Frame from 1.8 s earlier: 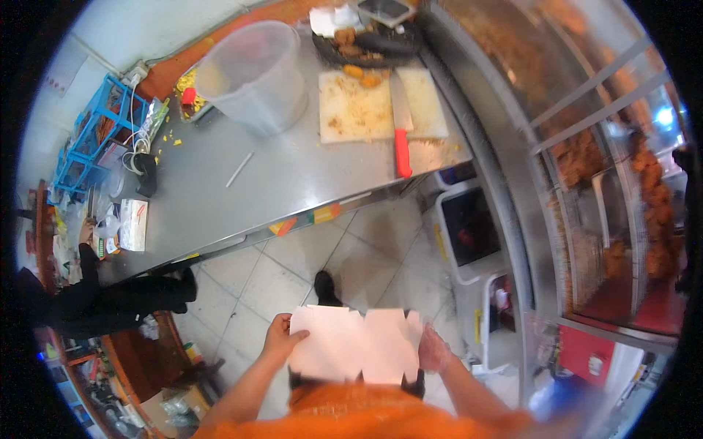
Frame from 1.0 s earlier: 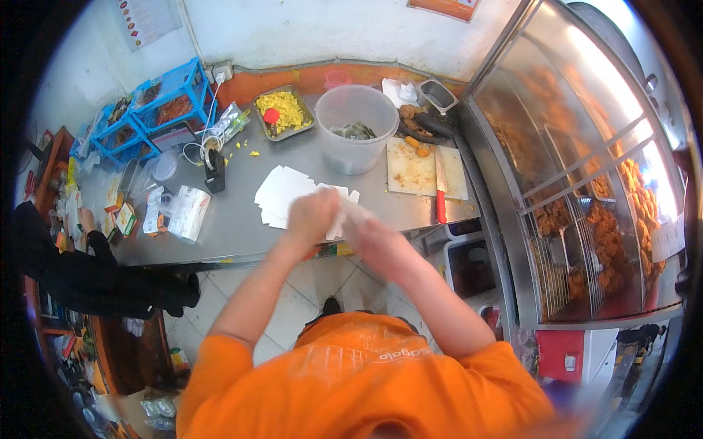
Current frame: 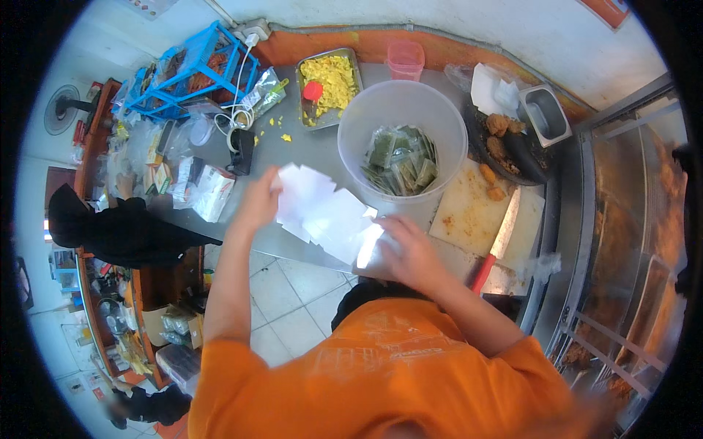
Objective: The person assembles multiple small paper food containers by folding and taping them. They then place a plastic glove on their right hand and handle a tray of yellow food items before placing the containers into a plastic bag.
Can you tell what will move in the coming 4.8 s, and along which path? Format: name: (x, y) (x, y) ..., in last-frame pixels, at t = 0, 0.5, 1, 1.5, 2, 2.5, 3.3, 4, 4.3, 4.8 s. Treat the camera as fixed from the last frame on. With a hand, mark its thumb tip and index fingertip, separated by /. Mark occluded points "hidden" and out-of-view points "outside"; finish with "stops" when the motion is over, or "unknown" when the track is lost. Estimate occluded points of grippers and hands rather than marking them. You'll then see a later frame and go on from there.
printed paper food box: hidden (328, 296) (372, 349) outside outside outside outside outside outside outside
left hand: (277, 193)/(279, 174) (254, 279)/(250, 275) (350, 339)/(353, 331) outside outside outside outside outside outside outside
right hand: (380, 243)/(379, 218) (280, 258)/(282, 247) (397, 344)/(392, 332) outside outside outside outside outside outside outside

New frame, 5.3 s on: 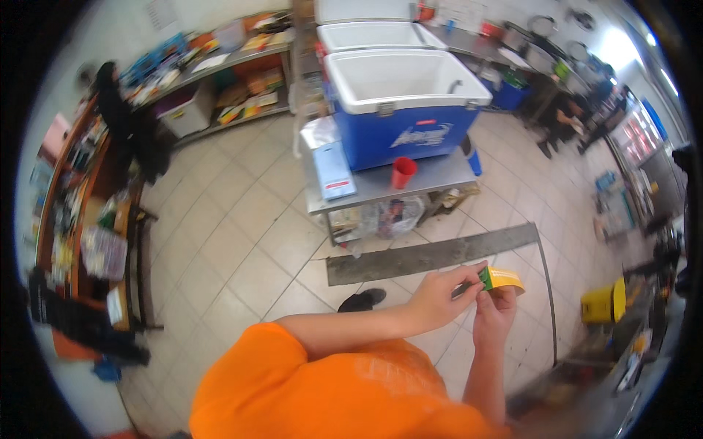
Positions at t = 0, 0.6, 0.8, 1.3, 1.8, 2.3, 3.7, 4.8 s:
printed paper food box: (498, 282) (278, 276) (269, 275) (240, 258) (234, 133) (230, 103) (198, 69) (183, 68)
left hand: (470, 290)/(471, 285) (256, 275)/(242, 256) (248, 294)/(236, 263) (224, 265)/(224, 259) (210, 139)/(215, 140) (209, 115)/(213, 114) (204, 62)/(204, 64) (189, 61)/(190, 62)
right hand: (478, 293)/(488, 277) (312, 275)/(300, 267) (269, 276)/(264, 274) (234, 245)/(235, 251) (214, 139)/(215, 140) (217, 113)/(218, 112) (210, 60)/(209, 63) (193, 58)/(194, 60)

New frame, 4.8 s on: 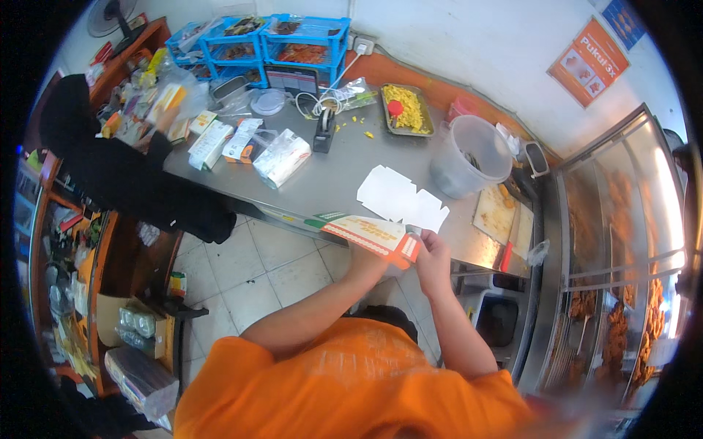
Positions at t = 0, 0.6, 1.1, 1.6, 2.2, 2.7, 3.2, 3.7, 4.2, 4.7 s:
printed paper food box: (371, 238) (447, 267) (495, 389) outside outside outside outside hidden hidden hidden
left hand: (400, 240)/(395, 232) (456, 291)/(458, 284) (520, 374)/(527, 366) outside outside outside outside unknown
right hand: (412, 238)/(408, 235) (462, 302)/(464, 293) (479, 403)/(473, 405) outside outside outside outside unknown

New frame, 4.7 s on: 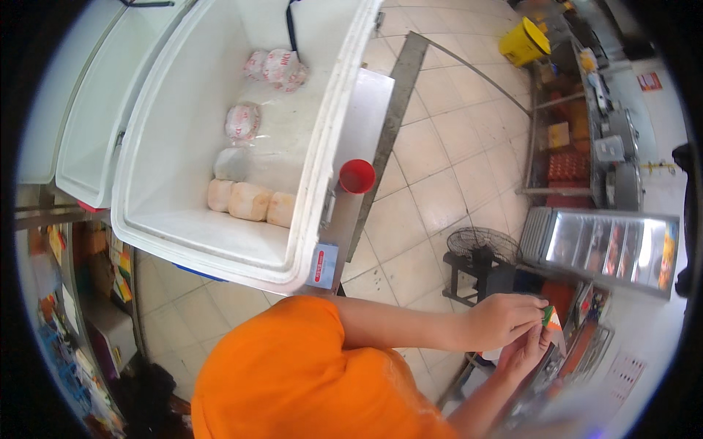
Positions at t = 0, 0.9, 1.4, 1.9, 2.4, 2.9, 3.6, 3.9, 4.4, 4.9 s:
printed paper food box: (540, 331) (415, 304) (375, 396) (292, 426) outside (153, 407) (91, 366) (75, 362) (82, 356) (68, 332)
left hand: (531, 324)/(538, 316) (402, 304)/(397, 287) (336, 416)/(314, 421) outside outside (138, 398)/(137, 395) (84, 361)/(85, 365) (66, 361)/(61, 358) (83, 360)/(83, 353) (73, 343)/(79, 336)
right hand: (536, 327)/(546, 312) (464, 270)/(459, 250) (372, 379)/(362, 381) (250, 423)/(250, 421) (194, 437)/(194, 435) (139, 393)/(140, 393) (82, 357)/(81, 356) (63, 354)/(60, 353) (74, 351)/(69, 349) (88, 318)/(91, 312)

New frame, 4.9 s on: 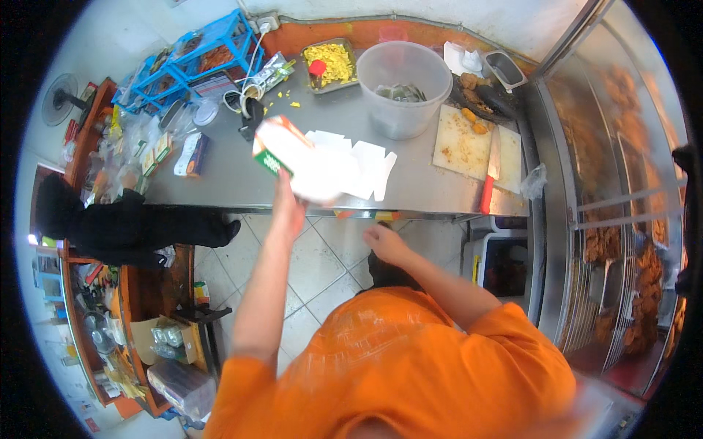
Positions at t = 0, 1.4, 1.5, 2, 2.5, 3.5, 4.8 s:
printed paper food box: (302, 162) (327, 93) stops
printed paper food box: hidden (335, 154) (324, 154) (269, 209) (269, 251) (513, 331) (552, 335)
left hand: (281, 175)/(289, 176) (281, 157)/(279, 146) (274, 157)/(271, 147) (270, 207)/(265, 199) (277, 248)/(271, 227) (512, 315)/(523, 302) (554, 318)/(556, 314)
right hand: (360, 240)/(362, 231) (314, 125)/(315, 129) (308, 130)/(309, 134) (296, 178)/(292, 181) (293, 260)/(289, 251) (554, 316)/(558, 308) (563, 322)/(559, 314)

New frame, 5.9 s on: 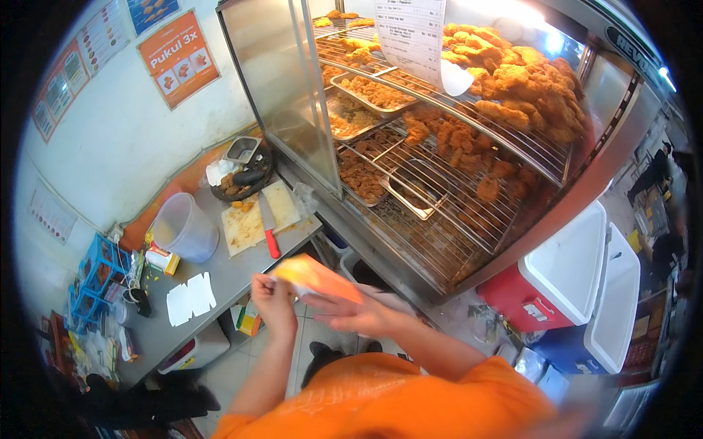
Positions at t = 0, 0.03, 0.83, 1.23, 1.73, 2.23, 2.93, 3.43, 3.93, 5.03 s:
printed paper food box: (319, 285) (313, 276) (370, 339) (359, 274) (364, 271) (382, 270) (331, 308) (298, 356) (285, 396) (289, 421)
left hand: (296, 281)/(287, 280) (288, 276)/(277, 275) (356, 345)/(357, 335) (313, 279)/(316, 279) (303, 267)/(304, 262) (316, 266)/(321, 260) (318, 318)/(311, 323) (318, 344)/(318, 348) (286, 386)/(288, 383) outside
right hand: (337, 301)/(318, 286) (350, 292)/(326, 281) (367, 320)/(366, 324) (335, 284)/(333, 271) (329, 266)/(316, 254) (345, 257)/(326, 252) (359, 317)/(361, 314) (332, 354)/(334, 351) (294, 379)/(295, 380) (304, 433)/(317, 432)

